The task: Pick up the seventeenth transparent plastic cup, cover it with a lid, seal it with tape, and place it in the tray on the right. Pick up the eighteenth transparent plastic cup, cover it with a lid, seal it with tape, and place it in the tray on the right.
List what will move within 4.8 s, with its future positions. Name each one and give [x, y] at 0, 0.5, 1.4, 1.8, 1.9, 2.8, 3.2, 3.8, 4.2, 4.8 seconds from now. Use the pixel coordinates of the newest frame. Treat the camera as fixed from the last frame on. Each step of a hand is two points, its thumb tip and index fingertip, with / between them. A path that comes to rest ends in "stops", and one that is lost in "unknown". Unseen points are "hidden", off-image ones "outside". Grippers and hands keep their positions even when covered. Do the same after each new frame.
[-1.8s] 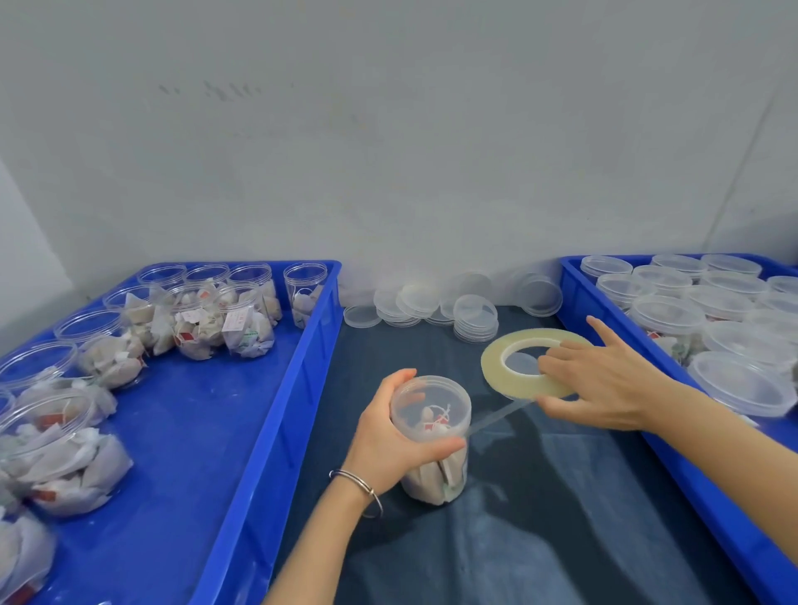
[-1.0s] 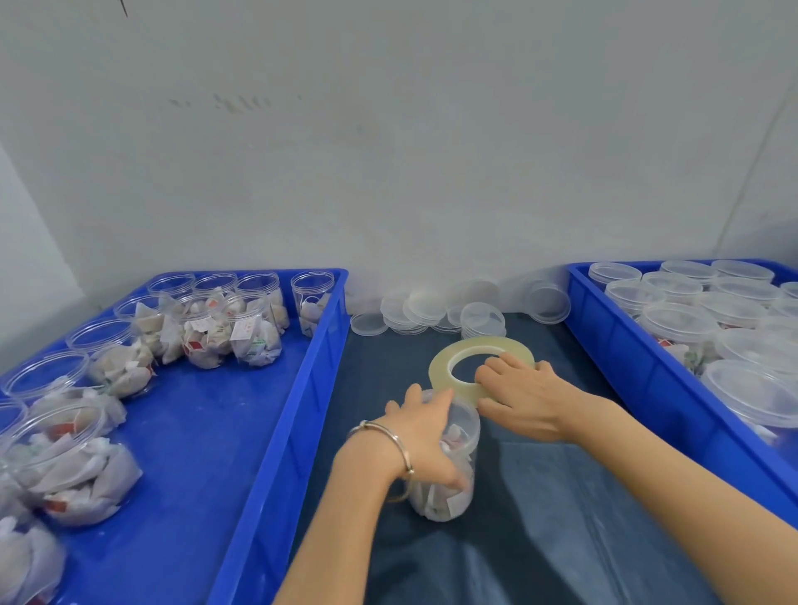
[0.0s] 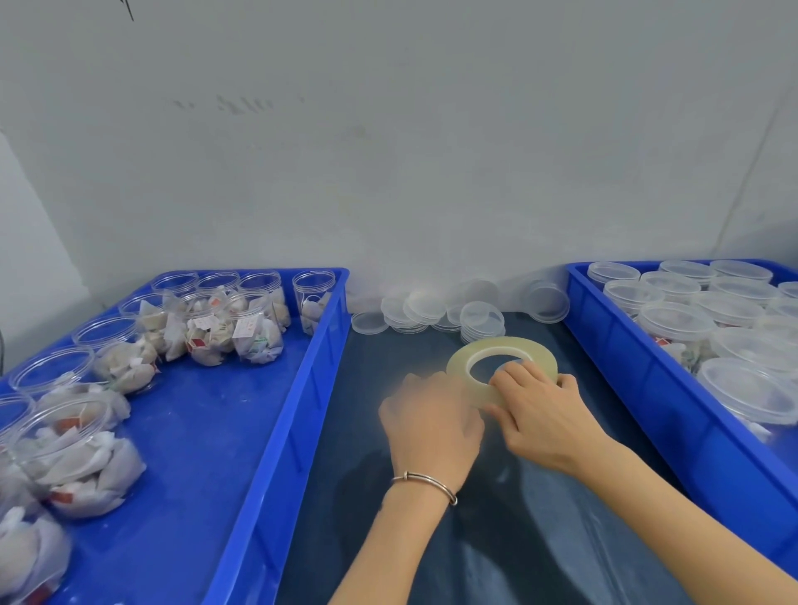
clear plastic cup of tea bags: [430, 430] [446, 440] [444, 410] [512, 396] [616, 387] hidden hidden [725, 372] hidden hidden
clear plastic cup of tea bags: [76, 457] [76, 457] [76, 457] [76, 457] [76, 457] [76, 457] [76, 457] [76, 457] [76, 457] [61, 449]
yellowish tape roll: [501, 371] [537, 394] [525, 457] stops
left hand: [471, 408]/[460, 397] [479, 404]/[476, 399] [466, 384]/[462, 371] [558, 399]/[548, 367] [659, 394]/[642, 355] unknown
right hand: [484, 397]/[493, 391] [499, 418]/[522, 428] [495, 482]/[504, 476] [507, 440]/[545, 348] [578, 404]/[628, 334] unknown

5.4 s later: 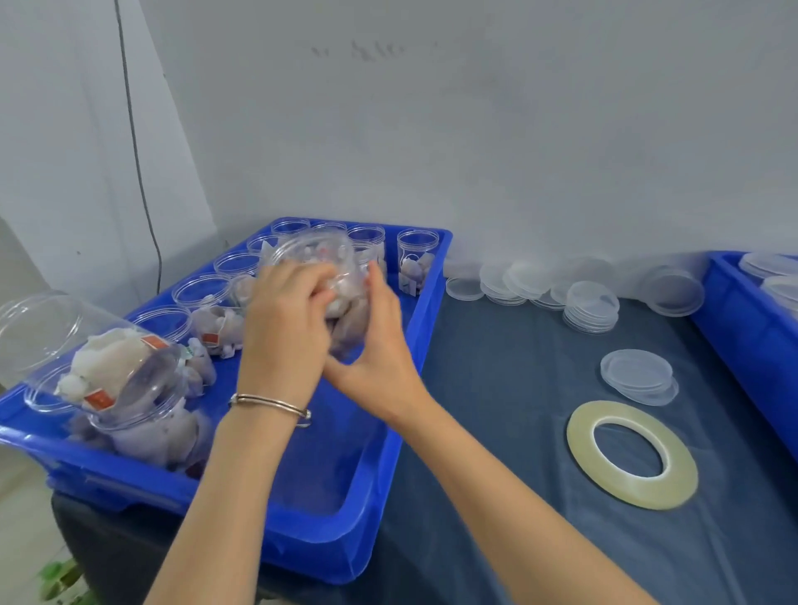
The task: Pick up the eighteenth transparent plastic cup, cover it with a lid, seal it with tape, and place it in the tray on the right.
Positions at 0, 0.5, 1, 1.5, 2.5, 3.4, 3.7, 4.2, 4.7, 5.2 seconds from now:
clear plastic cup of tea bags: [324, 289] [530, 407] [568, 416] [589, 420] [585, 435] [588, 465] [595, 470] [600, 445] [638, 441] [638, 441]
yellowish tape roll: [631, 453] [631, 453] [631, 453] [631, 453] [631, 453] [631, 453] [631, 453] [672, 463] [759, 452] [735, 450]
translucent round plastic lid: [636, 371] [636, 371] [637, 371] [649, 372] [589, 391] [592, 423] [589, 426] [589, 405] [606, 405] [606, 405]
left hand: [334, 286]/[343, 274] [569, 438]/[500, 354] [597, 453]/[556, 387] [615, 458]/[572, 388] [606, 464]/[574, 395] [604, 484]/[610, 446] [605, 458]/[593, 434] [619, 479]/[553, 380] [735, 429]/[695, 365] [716, 424]/[700, 391]
right hand: [318, 346]/[379, 262] [495, 449]/[532, 377] [631, 394]/[632, 362] [621, 375]/[656, 341] [556, 406]/[553, 346] [552, 438]/[553, 397] [556, 446]/[541, 433] [676, 503]/[672, 465] outside/[783, 505] [749, 525]/[733, 494]

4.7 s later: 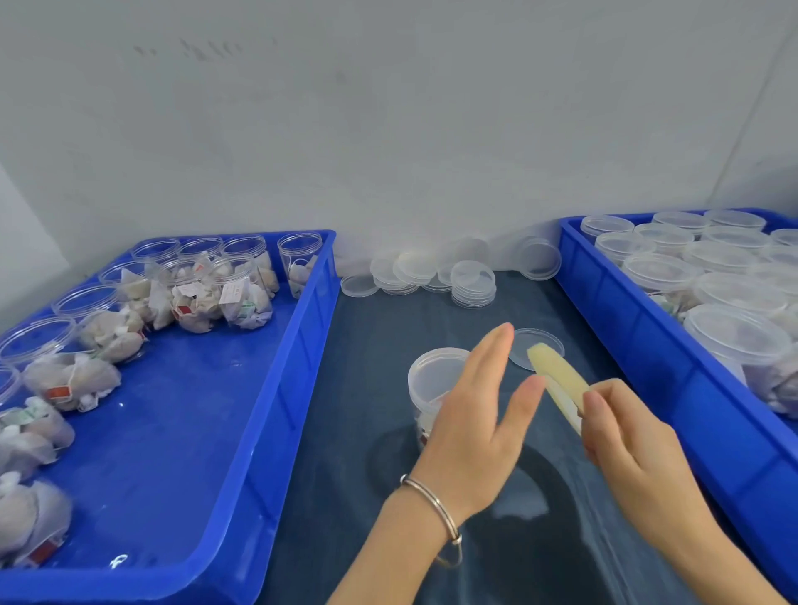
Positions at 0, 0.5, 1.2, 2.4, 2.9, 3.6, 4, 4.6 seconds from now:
yellowish tape roll: [567, 389] [547, 393] [583, 394] [585, 397] [578, 394] [558, 380] [561, 388] [593, 468]
left hand: [539, 376]/[517, 325] [525, 375]/[516, 347] [574, 400]/[543, 413] [410, 431]/[402, 437] [413, 417]/[407, 423] [405, 386]/[417, 365] [485, 426]/[446, 374] [454, 441]/[433, 382]
right hand: [594, 400]/[585, 430] [555, 456]/[540, 433] [572, 439]/[561, 418] [526, 409]/[506, 372] [520, 403]/[500, 367] [505, 394]/[488, 373] [521, 415]/[536, 380] [592, 418]/[605, 485]

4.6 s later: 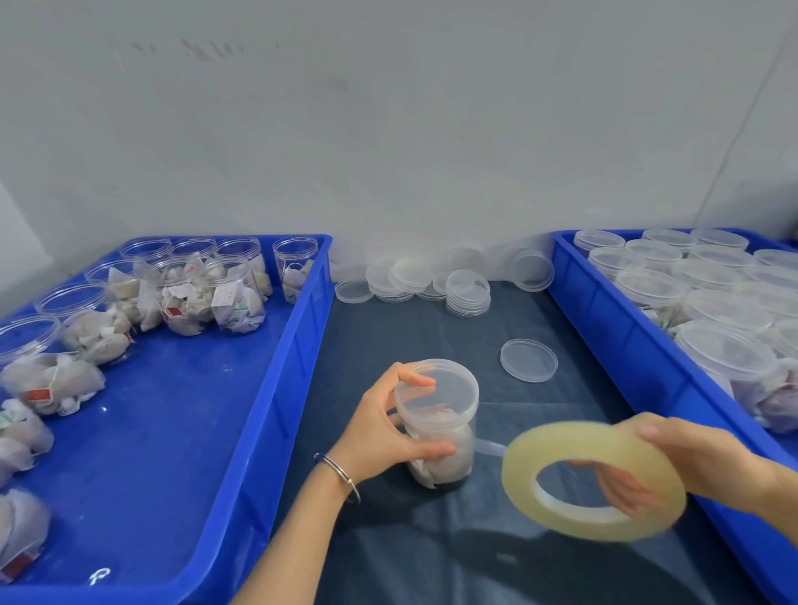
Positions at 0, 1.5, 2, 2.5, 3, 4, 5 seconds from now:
clear plastic cup of tea bags: [438, 425] [428, 428] [423, 421] [431, 425] [436, 430] [432, 405] [443, 412]
yellowish tape roll: [594, 482] [467, 323] [456, 326] [496, 337] [500, 340] [495, 336] [502, 357]
left hand: [451, 452]/[431, 392] [427, 462]/[422, 381] [418, 441]/[396, 357] [475, 436]/[413, 371] [447, 452]/[427, 375] [487, 392]/[440, 355] [474, 400]/[467, 387]
right hand: [592, 431]/[603, 498] [441, 342]/[473, 345] [437, 348]/[464, 347] [488, 357]/[513, 362] [501, 362]/[512, 359] [479, 370]/[475, 356] [476, 374]/[505, 384]

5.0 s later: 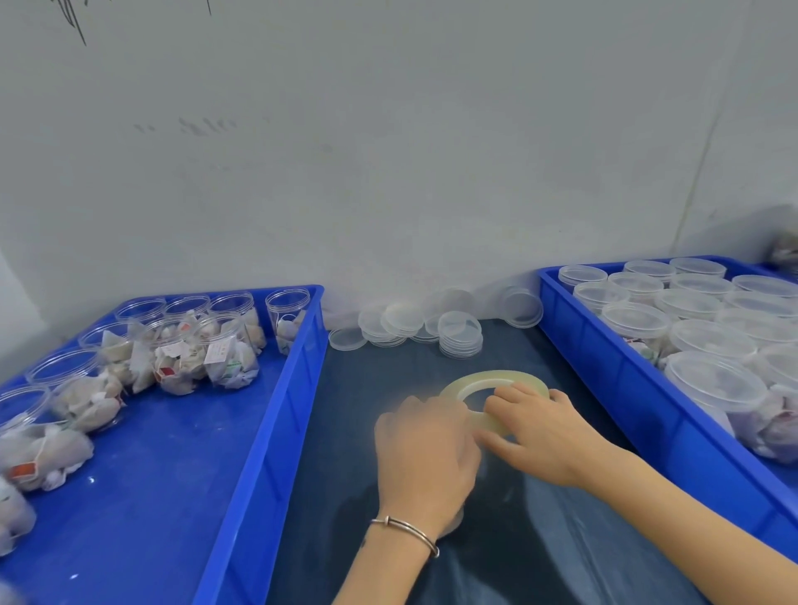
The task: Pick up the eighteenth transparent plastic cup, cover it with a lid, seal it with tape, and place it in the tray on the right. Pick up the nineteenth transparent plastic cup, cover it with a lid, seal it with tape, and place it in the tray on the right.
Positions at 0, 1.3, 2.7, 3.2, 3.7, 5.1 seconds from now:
clear plastic cup of tea bags: [434, 468] [427, 428] hidden outside hidden hidden
yellowish tape roll: [495, 400] [525, 484] [496, 477] stops
translucent round plastic lid: hidden [427, 387] hidden outside hidden hidden
left hand: [469, 449]/[460, 436] [458, 393]/[451, 391] unknown
right hand: [469, 421]/[500, 430] [486, 501]/[507, 517] unknown

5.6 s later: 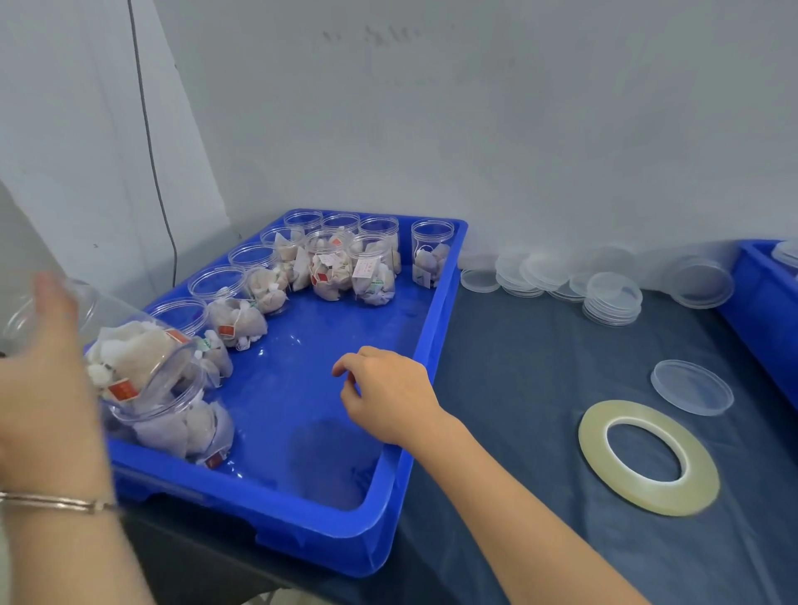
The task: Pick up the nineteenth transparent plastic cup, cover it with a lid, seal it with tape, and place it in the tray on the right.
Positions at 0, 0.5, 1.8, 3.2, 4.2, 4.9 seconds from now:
clear plastic cup of tea bags: [112, 349] [121, 342] [551, 401] [602, 428] [585, 427] [610, 429]
yellowish tape roll: [647, 455] [647, 455] [647, 455] [647, 455] [647, 455] [695, 453]
translucent round plastic lid: [692, 387] [692, 387] [692, 387] [619, 369] [597, 385] [622, 394]
left hand: [79, 312]/[54, 299] [141, 297]/[61, 304] [597, 441]/[561, 361] [639, 469]/[588, 373] [617, 447]/[587, 374] [656, 476]/[573, 369]
right hand: [346, 373]/[333, 362] [341, 378]/[331, 366] [516, 468]/[540, 396] [654, 339]/[632, 352] [532, 394]/[567, 339] [681, 455]/[675, 426]

